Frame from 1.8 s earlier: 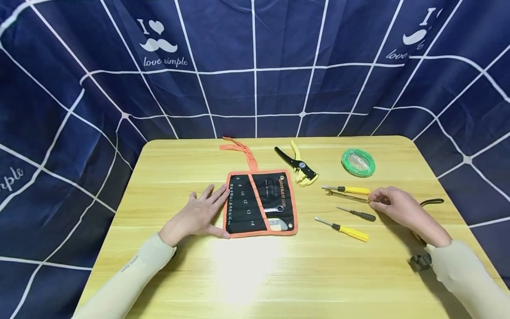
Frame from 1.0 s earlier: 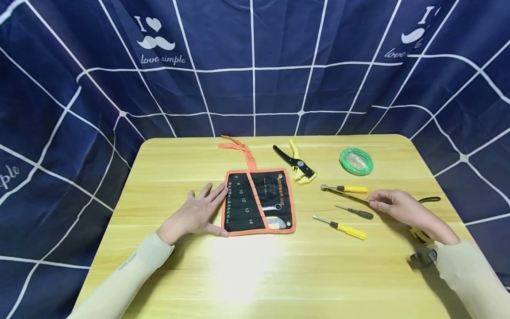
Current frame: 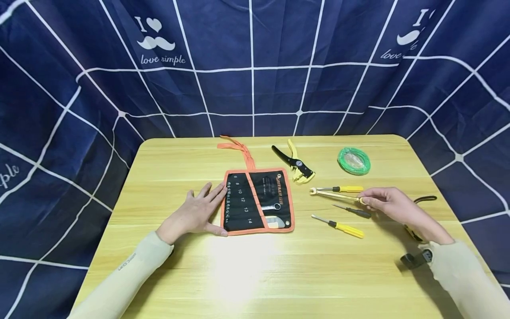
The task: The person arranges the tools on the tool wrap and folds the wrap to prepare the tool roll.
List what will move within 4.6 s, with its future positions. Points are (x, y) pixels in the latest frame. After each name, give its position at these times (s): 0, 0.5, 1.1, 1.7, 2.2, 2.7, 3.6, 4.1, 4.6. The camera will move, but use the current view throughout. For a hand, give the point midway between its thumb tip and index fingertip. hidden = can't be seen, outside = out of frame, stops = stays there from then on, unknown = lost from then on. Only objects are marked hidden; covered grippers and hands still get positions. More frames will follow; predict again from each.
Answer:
gold combination wrench: (338, 196) (329, 195) (313, 190) (292, 191) (285, 194) (284, 198) (274, 198) (268, 198) (265, 199)
right hand: (370, 200) (361, 198) (346, 194) (324, 193) (313, 194) (313, 198) (303, 197) (297, 199) (286, 200)

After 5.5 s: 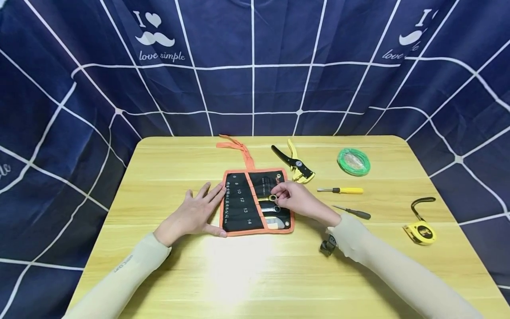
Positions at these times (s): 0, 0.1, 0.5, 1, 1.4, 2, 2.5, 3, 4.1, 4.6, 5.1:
yellow-handled screwdriver: (339, 227) (339, 227) (339, 227) (339, 227) (339, 227) (339, 227) (339, 227) (339, 227) (333, 218) (330, 210) (321, 208)
right hand: (283, 200) (283, 199) (289, 195) (302, 191) (316, 192) (343, 200) (363, 217) (367, 229) (359, 224) (357, 212) (349, 204)

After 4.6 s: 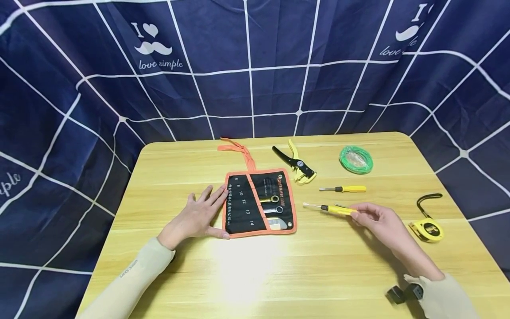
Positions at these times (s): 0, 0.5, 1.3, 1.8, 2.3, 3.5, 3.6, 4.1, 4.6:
yellow-handled screwdriver: (331, 209) (322, 207) (292, 195) (282, 190) (269, 192) (260, 192) stops
right hand: (360, 211) (351, 203) (318, 191) (305, 187) (294, 190) (284, 190) stops

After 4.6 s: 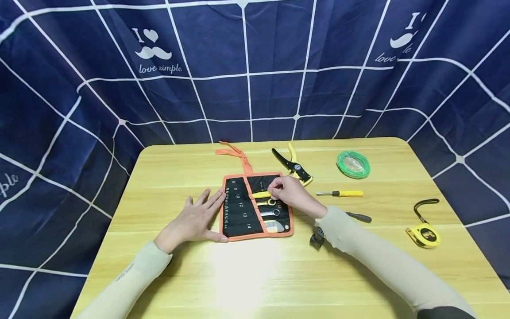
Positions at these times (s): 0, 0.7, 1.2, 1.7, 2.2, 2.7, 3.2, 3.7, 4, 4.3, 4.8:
right hand: (276, 193) (274, 192) (282, 188) (303, 186) (330, 184) (356, 184) (364, 186) (366, 193) (365, 197) (364, 196) (367, 188)

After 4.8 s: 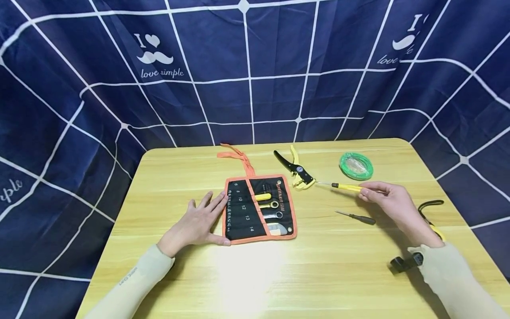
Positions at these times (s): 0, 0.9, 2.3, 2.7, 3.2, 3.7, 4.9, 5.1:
yellow-handled screwdriver: (341, 186) (311, 186) (274, 187) (265, 188) (260, 189) (257, 191) stops
right hand: (371, 190) (338, 186) (298, 185) (289, 186) (285, 186) (279, 188) (276, 190) (275, 189)

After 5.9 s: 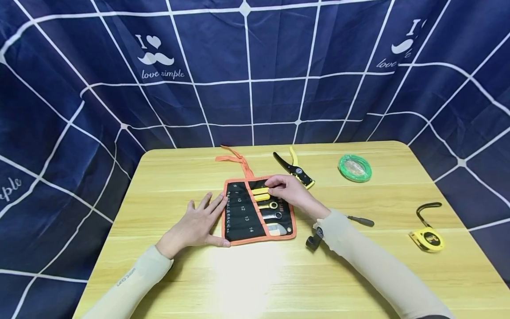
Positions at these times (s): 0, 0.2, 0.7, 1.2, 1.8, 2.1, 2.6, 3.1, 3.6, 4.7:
small black screwdriver: (356, 219) (356, 219) (356, 219) (356, 219) (356, 219) (356, 219) (356, 219) (354, 220) (354, 219) (316, 195)
right hand: (274, 189) (278, 189) (298, 193) (325, 198) (359, 206) (375, 217) (384, 227) (378, 225) (378, 224) (340, 197)

